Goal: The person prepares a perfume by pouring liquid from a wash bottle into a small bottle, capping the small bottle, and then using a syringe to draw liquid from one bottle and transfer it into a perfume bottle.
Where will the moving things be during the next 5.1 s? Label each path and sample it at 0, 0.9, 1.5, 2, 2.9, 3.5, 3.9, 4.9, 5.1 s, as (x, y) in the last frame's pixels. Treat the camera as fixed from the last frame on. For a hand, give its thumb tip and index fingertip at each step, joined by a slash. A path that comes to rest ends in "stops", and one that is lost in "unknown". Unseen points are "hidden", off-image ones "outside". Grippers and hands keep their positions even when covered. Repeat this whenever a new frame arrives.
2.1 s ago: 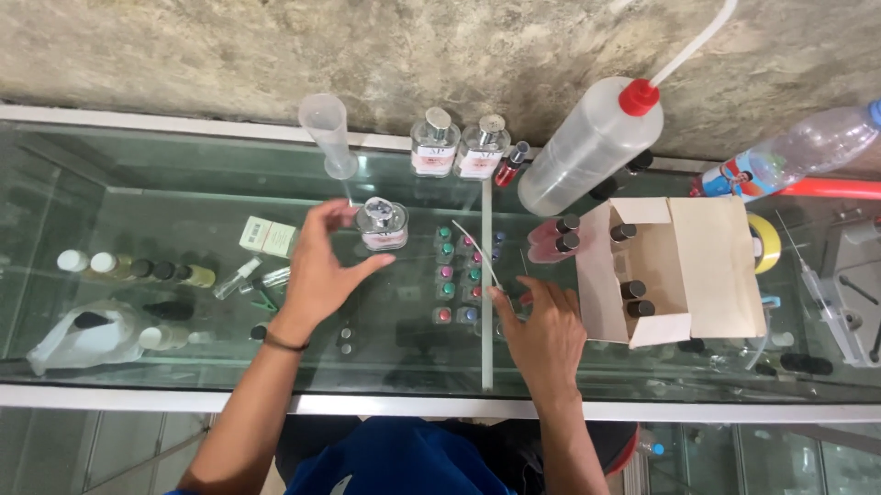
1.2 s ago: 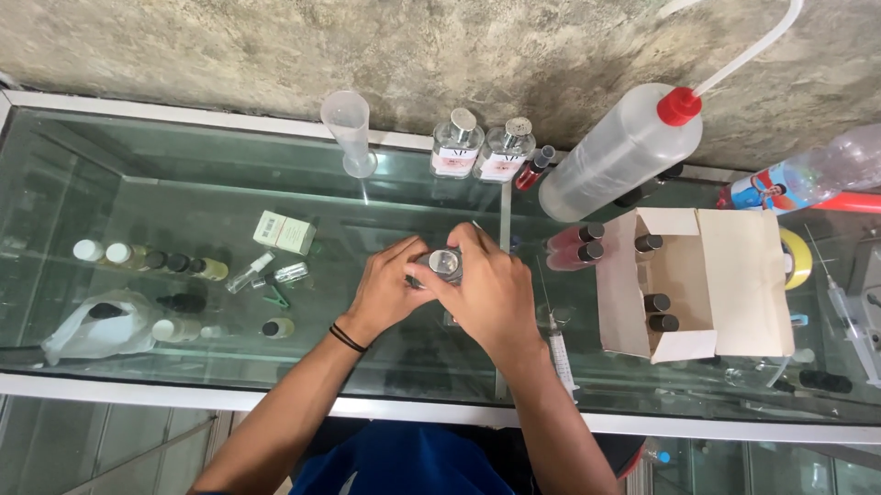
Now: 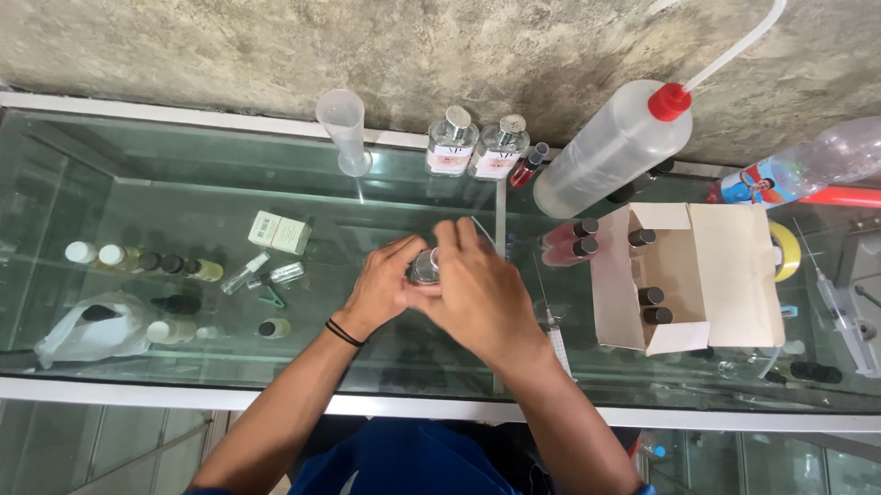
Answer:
silver spray cap with dip tube: (438, 258) (432, 264) (506, 217) (444, 229) (396, 178) (400, 145) stops
left hand: (444, 284)/(423, 268) (442, 284)/(420, 268) (439, 299)/(431, 260) (411, 232)/(417, 206) (399, 189)/(400, 170) (374, 194)/(373, 175) (430, 295)/(417, 259) (437, 287)/(413, 263) (435, 286)/(413, 261)
right hand: (422, 295)/(433, 253) (431, 274)/(441, 254) (492, 234)/(501, 205) (439, 242)/(446, 217) (477, 269)/(459, 249) (472, 268)/(453, 262) (465, 277)/(455, 293) (473, 266)/(457, 270) (494, 274)/(486, 266)

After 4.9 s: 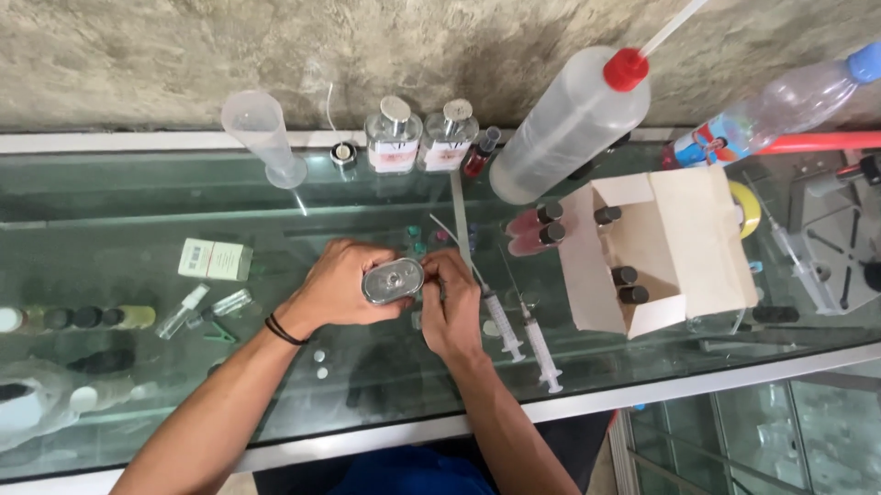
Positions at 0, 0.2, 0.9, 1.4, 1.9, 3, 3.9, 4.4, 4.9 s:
plastic syringe with flexible tube: (501, 323) (499, 326) (487, 342) (667, 353) (560, 312) (566, 323) (420, 221) (400, 223) (402, 221)
right hand: (439, 279)/(423, 285) (463, 287)/(453, 280) (506, 328)/(477, 317) (619, 347)/(590, 317) (514, 316)/(493, 287) (518, 323)/(494, 299) (445, 213)/(425, 186) (421, 196)/(430, 174) (420, 206)/(431, 173)

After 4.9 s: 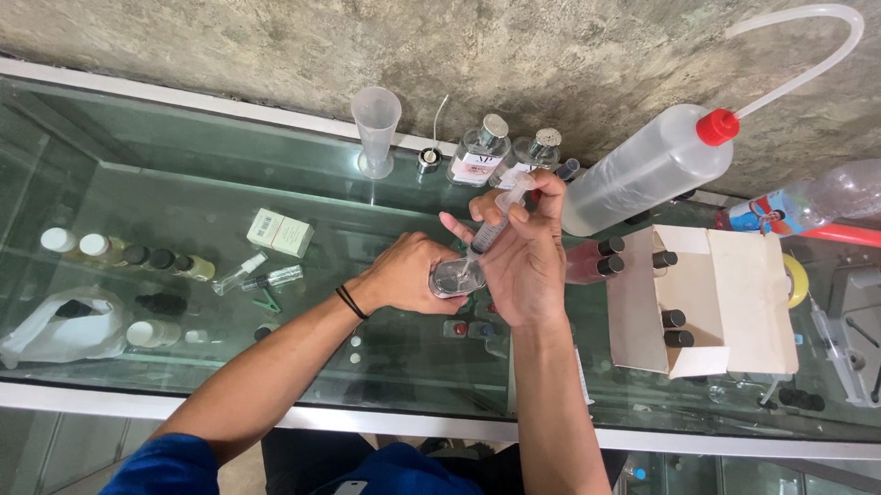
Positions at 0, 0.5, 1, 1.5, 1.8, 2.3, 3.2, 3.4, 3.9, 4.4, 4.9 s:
plastic syringe with flexible tube: (497, 220) (495, 217) (494, 221) (496, 229) (493, 231) (492, 231) (492, 231) (493, 229) (501, 261) (522, 242) (547, 234)
right hand: (514, 210)/(528, 184) (509, 215)/(528, 179) (506, 219)/(529, 174) (512, 230)/(554, 164) (511, 231)/(541, 174) (509, 228)/(534, 178) (505, 232)/(540, 174) (507, 231)/(533, 185) (473, 270)/(514, 186) (507, 257)/(523, 228) (534, 247)/(609, 166)

